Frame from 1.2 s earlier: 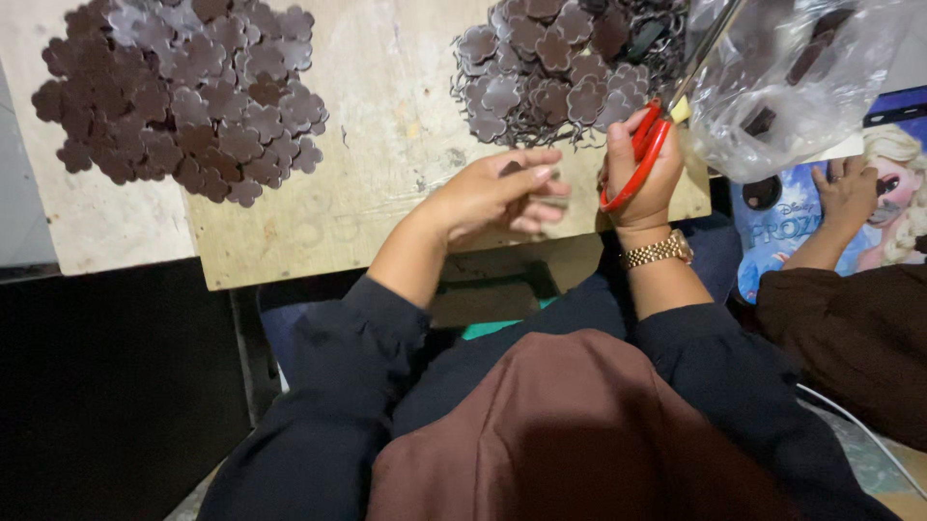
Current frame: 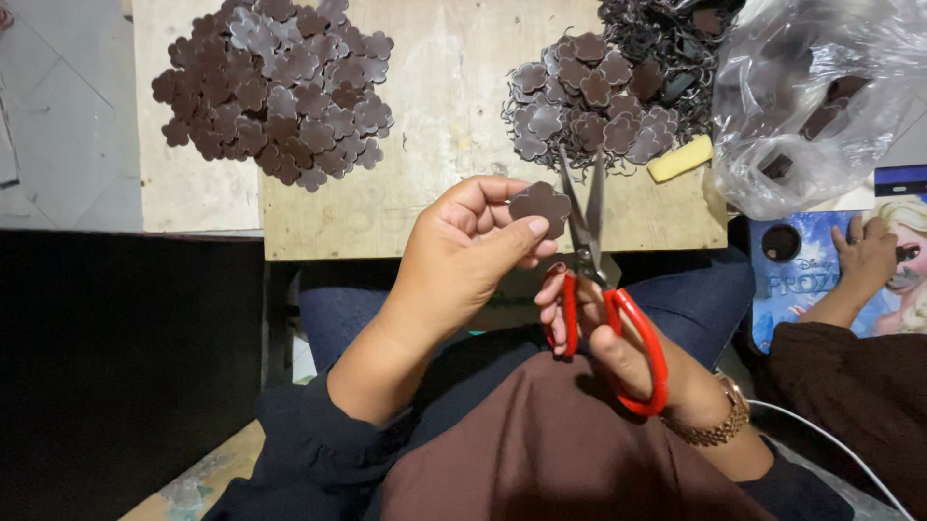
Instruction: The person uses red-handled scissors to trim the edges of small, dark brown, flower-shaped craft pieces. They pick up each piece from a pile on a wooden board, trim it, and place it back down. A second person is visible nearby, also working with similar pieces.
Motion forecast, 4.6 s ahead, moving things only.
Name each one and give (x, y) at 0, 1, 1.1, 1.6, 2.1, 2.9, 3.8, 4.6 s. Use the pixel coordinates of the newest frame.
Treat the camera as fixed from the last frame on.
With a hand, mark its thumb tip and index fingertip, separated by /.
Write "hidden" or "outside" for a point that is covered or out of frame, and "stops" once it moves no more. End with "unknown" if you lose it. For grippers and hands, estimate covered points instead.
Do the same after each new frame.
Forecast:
red-handled scissors: (595, 281) (557, 290) (557, 291) (552, 292) stops
dark brown flower-shaped piece: (539, 208) (515, 217) (516, 218) (510, 219) (509, 222) (508, 228) (512, 235) (516, 237)
left hand: (531, 223)/(533, 192) (518, 230)/(508, 209) (518, 231)/(508, 207) (514, 231)/(504, 208) (511, 232)/(504, 212) (510, 239)/(499, 217) (513, 237)/(507, 229) (519, 241)/(513, 235)
right hand: (601, 338)/(547, 295) (588, 353)/(521, 307) (589, 352)/(522, 308) (586, 348)/(540, 332) (577, 337)/(541, 334) (575, 342)/(537, 331) (582, 351)/(522, 327) (569, 350)/(519, 312)

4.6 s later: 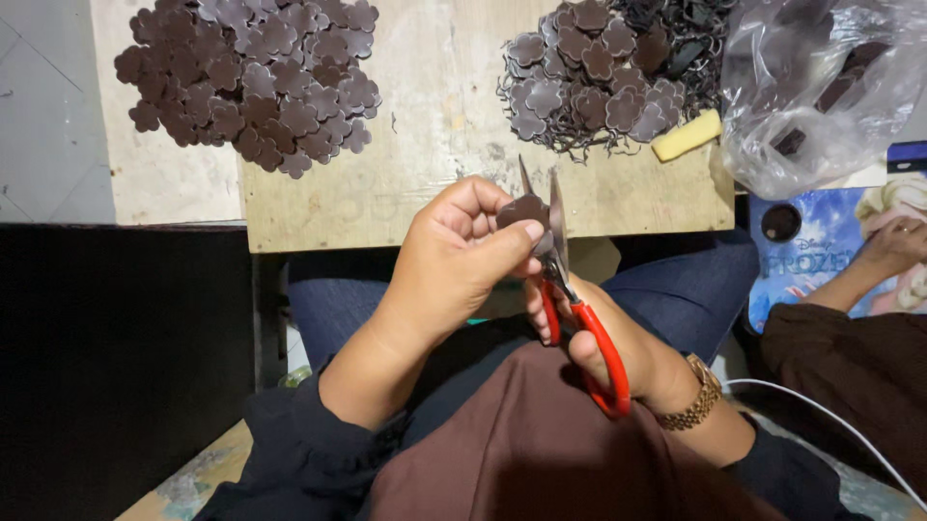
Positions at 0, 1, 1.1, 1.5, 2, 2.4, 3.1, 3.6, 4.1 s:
dark brown flower-shaped piece: (524, 223) (524, 227) (527, 226) (537, 229) (532, 226) (531, 226) (532, 224) (532, 235) (548, 239)
left hand: (528, 227)/(521, 221) (527, 227)/(521, 219) (527, 227)/(519, 216) (536, 231)/(529, 222) (534, 229)/(528, 216) (534, 229)/(526, 217) (532, 224)/(527, 217) (536, 236)/(530, 228) (541, 240)/(537, 241)
right hand: (588, 346)/(526, 302) (597, 341)/(514, 280) (599, 347)/(514, 276) (623, 344)/(523, 278) (606, 349)/(524, 290) (599, 346)/(519, 284) (600, 342)/(518, 272) (598, 343)/(523, 296) (612, 341)/(530, 291)

